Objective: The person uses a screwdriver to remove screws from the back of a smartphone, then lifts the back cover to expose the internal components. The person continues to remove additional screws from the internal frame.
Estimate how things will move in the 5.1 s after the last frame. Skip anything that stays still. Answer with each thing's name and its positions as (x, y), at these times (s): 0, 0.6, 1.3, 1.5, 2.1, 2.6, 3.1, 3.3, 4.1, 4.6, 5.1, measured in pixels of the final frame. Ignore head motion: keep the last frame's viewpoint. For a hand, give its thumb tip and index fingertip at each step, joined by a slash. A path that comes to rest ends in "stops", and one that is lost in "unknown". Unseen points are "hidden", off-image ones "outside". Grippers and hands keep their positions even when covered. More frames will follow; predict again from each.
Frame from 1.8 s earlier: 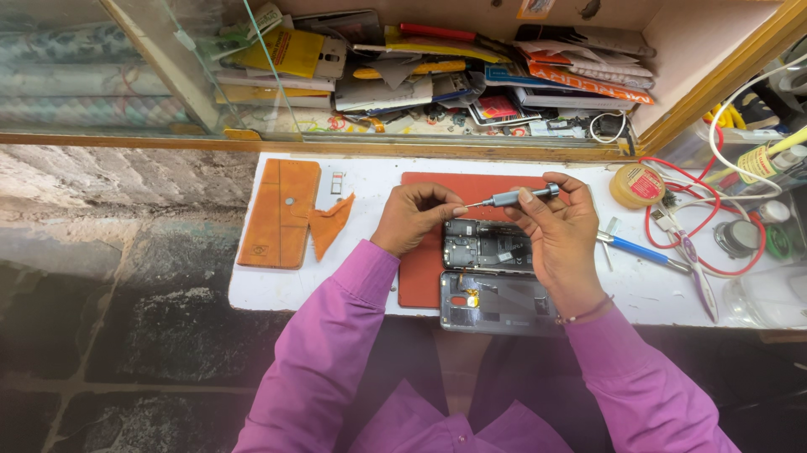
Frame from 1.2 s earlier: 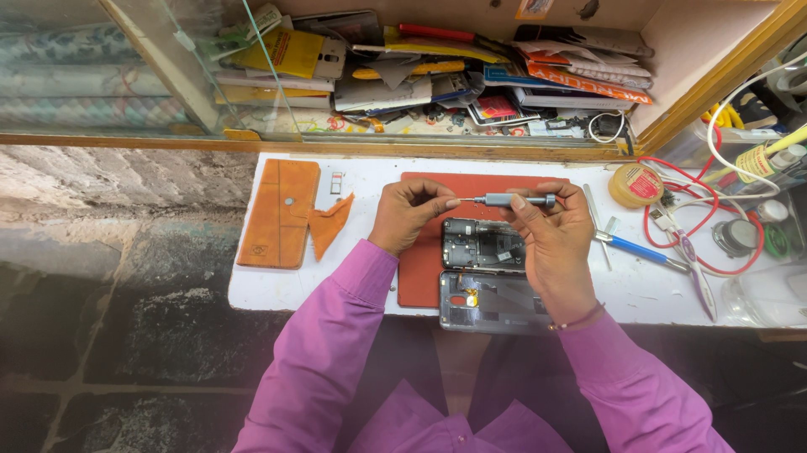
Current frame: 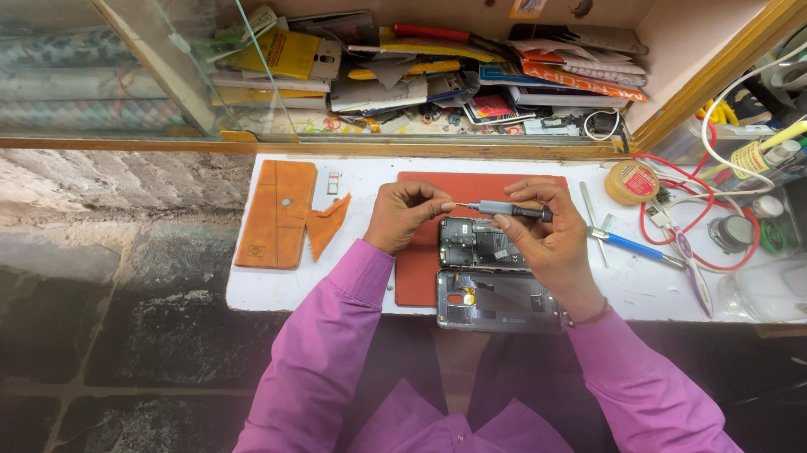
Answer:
silver precision screwdriver: (507, 209) (518, 203) (505, 204) (505, 204) (482, 201) stops
left hand: (447, 204)/(447, 202) (430, 180)/(435, 184) (421, 174)/(430, 181) (421, 174)/(430, 180) (434, 185)/(440, 183) (464, 220)/(468, 202) (453, 215)/(463, 196) (456, 214)/(465, 190) (470, 208)/(457, 160) (467, 201)/(449, 162) (434, 178)/(429, 169)
right hand: (505, 219)/(519, 198) (511, 213)/(527, 186) (499, 216)/(508, 190) (498, 215)/(508, 190) (477, 211)/(474, 186) (472, 209)/(473, 176) (466, 206)/(471, 178) (469, 210)/(473, 184) (462, 203)/(463, 159) (469, 207)/(468, 161) (469, 210)/(467, 173)

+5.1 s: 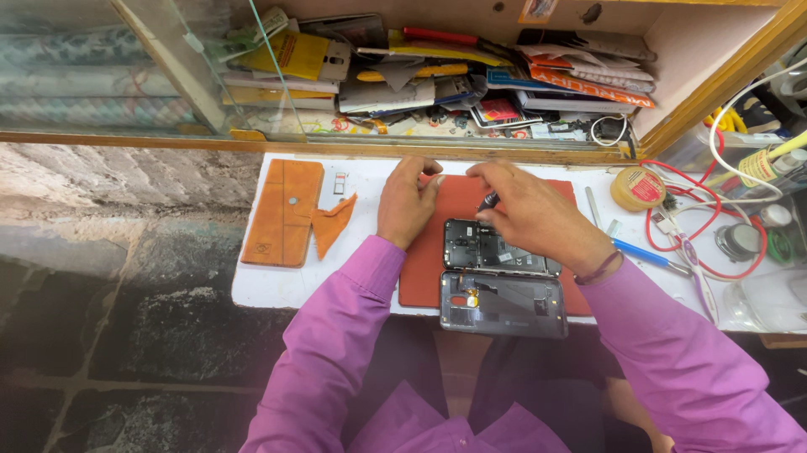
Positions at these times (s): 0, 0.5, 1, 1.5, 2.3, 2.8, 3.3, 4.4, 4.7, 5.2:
silver precision screwdriver: (489, 201) (493, 202) (519, 197) (529, 208) (527, 200) (528, 201) (522, 206) (476, 208) stops
left hand: (441, 179)/(436, 170) (445, 182)/(440, 176) (444, 182)/(440, 177) (447, 183)/(443, 180) (465, 203)/(472, 201) (469, 207)/(466, 202) (468, 207)/(466, 203) (403, 151)/(419, 162) stops
right hand: (475, 211)/(474, 174) (476, 211)/(480, 182) (505, 205)/(512, 181) (521, 213)/(531, 190) (534, 196)/(541, 179) (521, 201)/(538, 182) (515, 215)/(528, 197) (466, 222)/(470, 197) stops

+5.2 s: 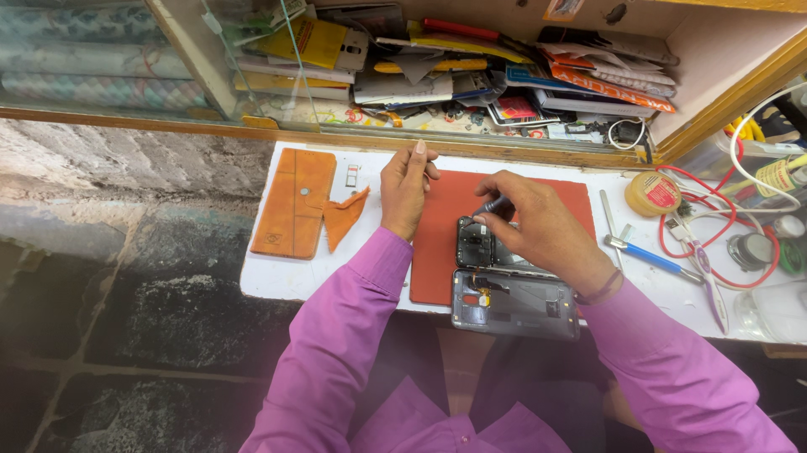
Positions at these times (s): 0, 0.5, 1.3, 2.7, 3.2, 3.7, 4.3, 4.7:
silver precision screwdriver: (492, 205) (472, 204) (476, 202) (472, 204) (474, 205) (487, 201) (558, 212) (544, 215)
left hand: (421, 145)/(436, 157) (423, 151)/(435, 157) (464, 212)/(458, 154) (437, 188)/(447, 172) (444, 207)/(457, 193) (441, 208)/(459, 188) (442, 207)/(462, 189) (454, 199)/(462, 189)
right hand: (479, 221)/(483, 195) (461, 213)/(456, 184) (457, 212)/(463, 160) (473, 214)/(456, 181) (468, 211)/(459, 186) (479, 208)/(485, 185) (550, 217)/(562, 195) (535, 220)/(547, 198)

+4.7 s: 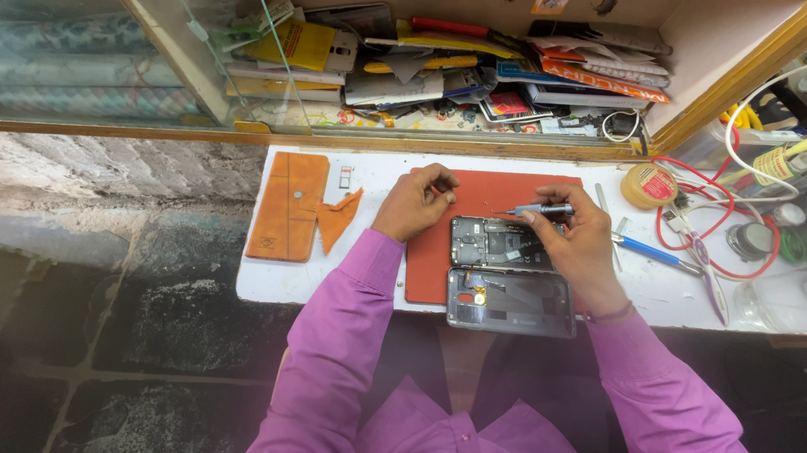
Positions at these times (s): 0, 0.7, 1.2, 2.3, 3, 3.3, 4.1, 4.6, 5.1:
silver precision screwdriver: (536, 210) (536, 201) (525, 204) (511, 200) (490, 198) (487, 198) (512, 181) stops
left hand: (446, 197)/(453, 186) (465, 204)/(473, 199) (469, 209)/(468, 211) (429, 157)/(439, 175) (406, 147)/(422, 164) (405, 147)/(422, 164) (460, 194)/(458, 195) (462, 198)/(461, 198) (469, 209)/(466, 207)
right hand: (527, 216)/(538, 193) (544, 201)/(551, 178) (532, 203)/(539, 181) (500, 211)/(510, 183) (478, 211)/(482, 183) (474, 212)/(480, 183) (498, 193)/(508, 163) (501, 193)/(513, 160) (495, 192)/(506, 159)

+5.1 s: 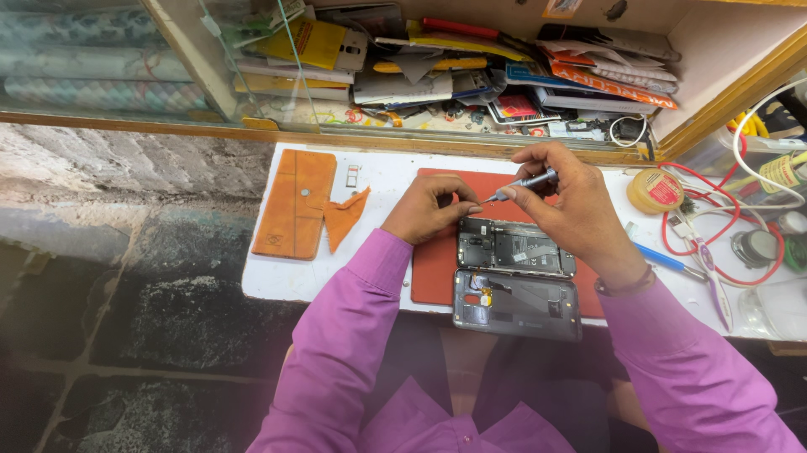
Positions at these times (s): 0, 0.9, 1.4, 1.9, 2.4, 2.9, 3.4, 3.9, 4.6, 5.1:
silver precision screwdriver: (521, 186) (501, 196) (496, 195) (495, 195) (491, 196) (487, 198) (503, 185) (513, 180) (505, 183) (502, 189)
left hand: (478, 210)/(474, 208) (415, 154)/(420, 148) (415, 154)/(419, 148) (415, 154)/(420, 149) (414, 154)/(420, 148) (420, 160)/(428, 156) (456, 185)/(458, 190) (467, 189)/(464, 194) (447, 168)/(449, 175) (447, 168)/(449, 174)
right hand: (506, 193)/(518, 161) (489, 208)/(494, 180) (485, 208)/(490, 181) (484, 206)/(489, 179) (481, 208)/(484, 182) (474, 210)/(478, 186) (493, 192)/(504, 168) (502, 189)/(513, 165) (502, 193)/(513, 185) (495, 200)/(506, 193)

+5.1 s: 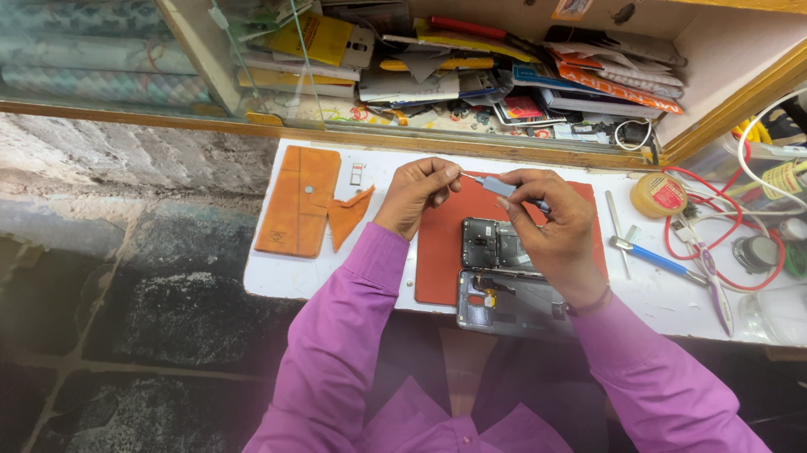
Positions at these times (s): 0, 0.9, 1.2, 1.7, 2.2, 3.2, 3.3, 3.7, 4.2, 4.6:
silver precision screwdriver: (508, 191) (514, 195) (498, 200) (496, 198) (477, 196) stops
left hand: (452, 170)/(454, 176) (425, 155)/(438, 164) (419, 154)/(432, 161) (417, 155)/(433, 160) (429, 175)/(442, 166) (443, 193)/(453, 168) (444, 193)/(454, 168) (474, 207)/(467, 161) (460, 197)/(455, 164) (462, 202)/(447, 158)
right hand: (501, 202)/(512, 196) (505, 203)/(518, 170) (488, 213)/(493, 181) (486, 210)/(490, 179) (465, 206)/(463, 180) (464, 203)/(461, 179) (458, 207)/(460, 178) (458, 195)/(462, 165) (478, 186)/(476, 153) (501, 187)/(483, 167)

